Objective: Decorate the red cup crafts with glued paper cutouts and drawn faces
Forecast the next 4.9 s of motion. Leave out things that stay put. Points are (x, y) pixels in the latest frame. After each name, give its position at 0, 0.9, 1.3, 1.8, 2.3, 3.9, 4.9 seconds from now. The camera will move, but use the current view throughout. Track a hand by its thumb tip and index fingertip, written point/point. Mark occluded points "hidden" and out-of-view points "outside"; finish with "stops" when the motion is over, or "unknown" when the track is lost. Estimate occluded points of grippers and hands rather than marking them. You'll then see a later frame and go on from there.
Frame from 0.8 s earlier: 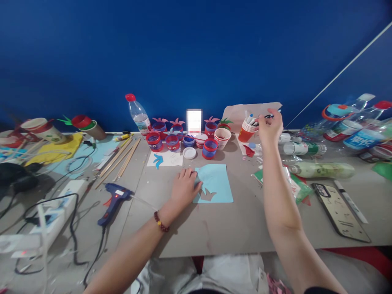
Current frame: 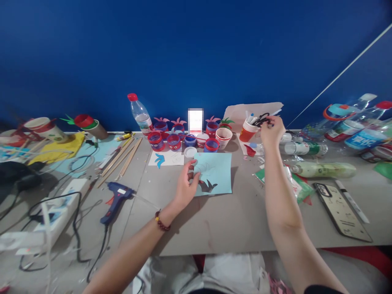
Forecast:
light blue paper sheet: (213, 173) (217, 194) (205, 187) (210, 183) (208, 191) hidden (179, 159)
black-handled scissors: hidden hidden (192, 225) (187, 226) (208, 186) (223, 170) (209, 181)
left hand: (199, 173)/(196, 162) (206, 178)/(204, 173) (197, 172)/(195, 168) (199, 178)/(198, 168) (201, 180)/(200, 171) unknown

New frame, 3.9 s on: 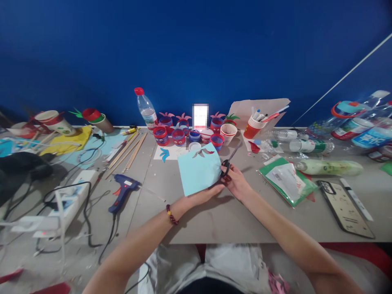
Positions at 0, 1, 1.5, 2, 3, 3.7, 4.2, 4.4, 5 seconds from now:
light blue paper sheet: hidden (185, 153) (191, 154) stops
black-handled scissors: (228, 164) (215, 174) stops
right hand: (221, 167)/(225, 166) (218, 178)/(214, 183) (215, 180)/(214, 183) stops

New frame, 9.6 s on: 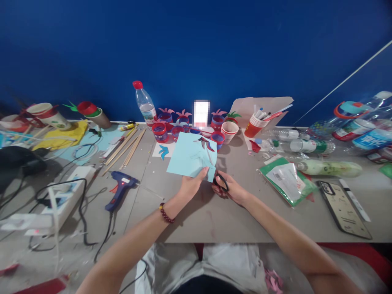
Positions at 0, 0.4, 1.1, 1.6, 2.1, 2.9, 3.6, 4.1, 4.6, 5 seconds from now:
light blue paper sheet: (192, 156) (197, 158) (197, 160) (198, 161) (198, 160) (198, 160) (199, 160) (198, 161) (197, 156) (196, 153)
left hand: (206, 168)/(204, 164) (200, 162)/(201, 159) (203, 166)/(202, 163) stops

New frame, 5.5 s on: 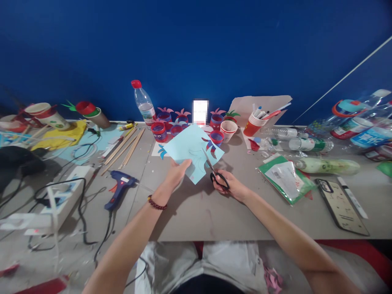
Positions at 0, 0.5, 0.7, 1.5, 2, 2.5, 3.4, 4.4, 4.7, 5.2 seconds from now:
light blue paper sheet: (194, 152) (194, 151) (194, 151) (193, 151) (192, 150) (192, 150) (197, 144) (205, 148) stops

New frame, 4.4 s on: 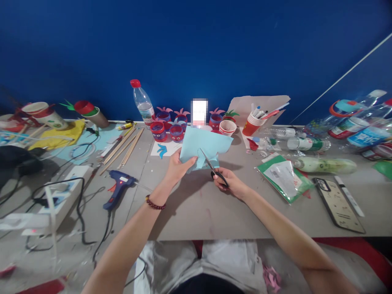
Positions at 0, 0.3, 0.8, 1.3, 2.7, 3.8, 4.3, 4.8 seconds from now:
left hand: (198, 158)/(193, 152) (198, 158)/(193, 152) (198, 158)/(193, 152) (197, 155)/(193, 158) (199, 157)/(193, 161) (200, 158)/(195, 161) (200, 158)/(197, 161) (201, 159)/(199, 161)

